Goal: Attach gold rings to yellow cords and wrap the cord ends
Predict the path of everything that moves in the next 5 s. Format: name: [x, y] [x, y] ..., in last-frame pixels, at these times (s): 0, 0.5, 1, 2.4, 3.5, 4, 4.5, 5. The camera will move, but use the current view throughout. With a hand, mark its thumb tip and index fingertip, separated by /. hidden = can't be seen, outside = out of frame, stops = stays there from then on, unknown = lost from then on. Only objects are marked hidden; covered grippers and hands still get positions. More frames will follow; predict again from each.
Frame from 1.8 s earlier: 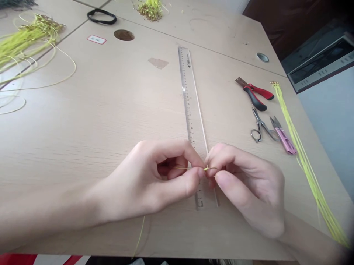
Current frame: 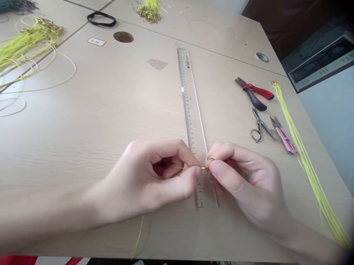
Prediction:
yellow cord with gold hook: [202, 169] [204, 172] [204, 174] [205, 176] [205, 179] stops
left hand: [192, 171]/[192, 183] [193, 173]/[197, 184] [192, 176]/[198, 186] [192, 177]/[196, 190] [191, 184]/[194, 197] [196, 180]/[195, 193] [195, 185]/[197, 197] [193, 185]/[195, 198]
right hand: [209, 162]/[211, 178] [209, 172]/[216, 184] [210, 178]/[212, 186] [213, 180]/[217, 160] [219, 175]/[212, 174] [215, 178]/[211, 183] [215, 179]/[212, 184] [213, 180]/[207, 184]

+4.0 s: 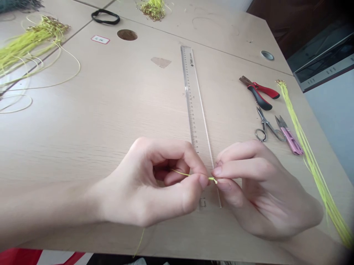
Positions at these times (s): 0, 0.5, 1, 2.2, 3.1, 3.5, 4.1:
yellow cord with gold hook: [210, 179] [211, 180] [210, 181] [210, 180] [208, 180] [208, 180] [205, 164]
left hand: [200, 178]/[199, 192] [198, 184]/[201, 196] [196, 183]/[199, 197] [201, 181]/[196, 194] [200, 182]/[194, 196] [200, 184]/[194, 198] [203, 164]/[196, 179]
right hand: [219, 177]/[215, 182] [220, 178]/[217, 183] [218, 180]/[211, 183] [220, 181]/[211, 183] [220, 181]/[208, 183] [219, 180]/[208, 182] [234, 168]/[217, 163]

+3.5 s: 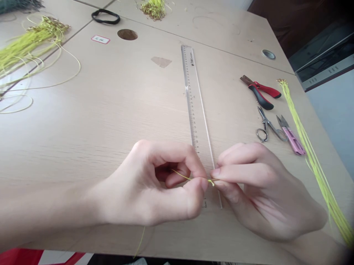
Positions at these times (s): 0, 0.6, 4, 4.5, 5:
yellow cord with gold hook: [209, 180] [206, 165] hidden hidden hidden
left hand: [201, 185]/[196, 199] [204, 165]/[197, 179] outside/[120, 231] [42, 8]/[41, 2] [66, 26]/[63, 21]
right hand: [220, 180]/[209, 182] [236, 169]/[219, 164] [197, 103]/[196, 101] stops

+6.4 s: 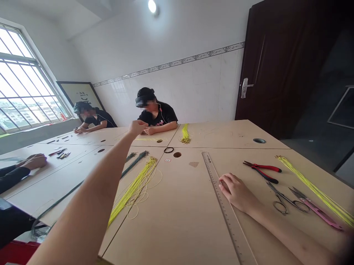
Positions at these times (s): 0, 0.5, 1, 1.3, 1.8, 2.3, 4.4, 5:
yellow cord with gold hook: [147, 131] [146, 107] [144, 35] [200, 167] [219, 193] [231, 205] [221, 195] [222, 195]
right hand: [221, 184]/[219, 183] [219, 185]/[219, 182] [220, 186]/[220, 183] [220, 186]/[219, 183] [225, 190]/[220, 191] [232, 196]/[232, 203] unknown

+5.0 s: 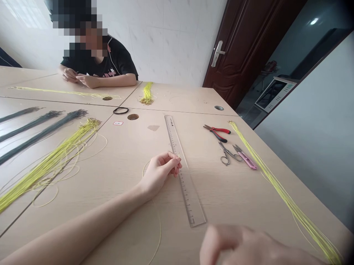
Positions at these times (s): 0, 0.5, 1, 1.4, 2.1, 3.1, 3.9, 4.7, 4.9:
clear plastic ruler: [181, 163] [181, 163] [190, 218] [226, 219] [257, 152] [238, 175] [234, 177] stops
yellow cord with gold hook: [179, 158] [174, 154] [174, 155] [171, 153] [180, 173] [181, 178] stops
left hand: [181, 158]/[179, 164] [177, 154]/[174, 160] [177, 154]/[175, 159] [174, 153]/[173, 161] [182, 173]/[180, 182] [183, 180]/[179, 186] [182, 180]/[181, 186] stops
right hand: outside [201, 223]/[185, 196] outside outside [206, 171]/[213, 185] [205, 180]/[207, 169] [205, 178]/[207, 171] stops

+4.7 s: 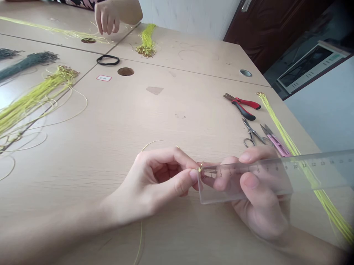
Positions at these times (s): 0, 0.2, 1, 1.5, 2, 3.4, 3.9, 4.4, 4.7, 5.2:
clear plastic ruler: hidden hidden hidden hidden hidden hidden hidden hidden [239, 127] [222, 140]
yellow cord with gold hook: [200, 170] [200, 170] [199, 171] [199, 171] [200, 171] [200, 171] [199, 171] [191, 156] [189, 156] [191, 160]
left hand: [201, 174]/[202, 184] [200, 174]/[202, 184] [200, 175]/[201, 185] [200, 175]/[201, 185] [200, 175]/[203, 186] [201, 175]/[202, 186] [200, 175]/[203, 186] [191, 158]/[189, 169] [193, 158]/[186, 169] [194, 160]/[187, 173]
right hand: [245, 175]/[261, 165] [243, 175]/[258, 165] [246, 174]/[260, 167] [245, 176]/[259, 167] [246, 174]/[259, 167] [246, 172]/[254, 167] [246, 174]/[253, 165] [242, 160]/[238, 163] [219, 155]/[223, 177] [212, 162]/[228, 180]

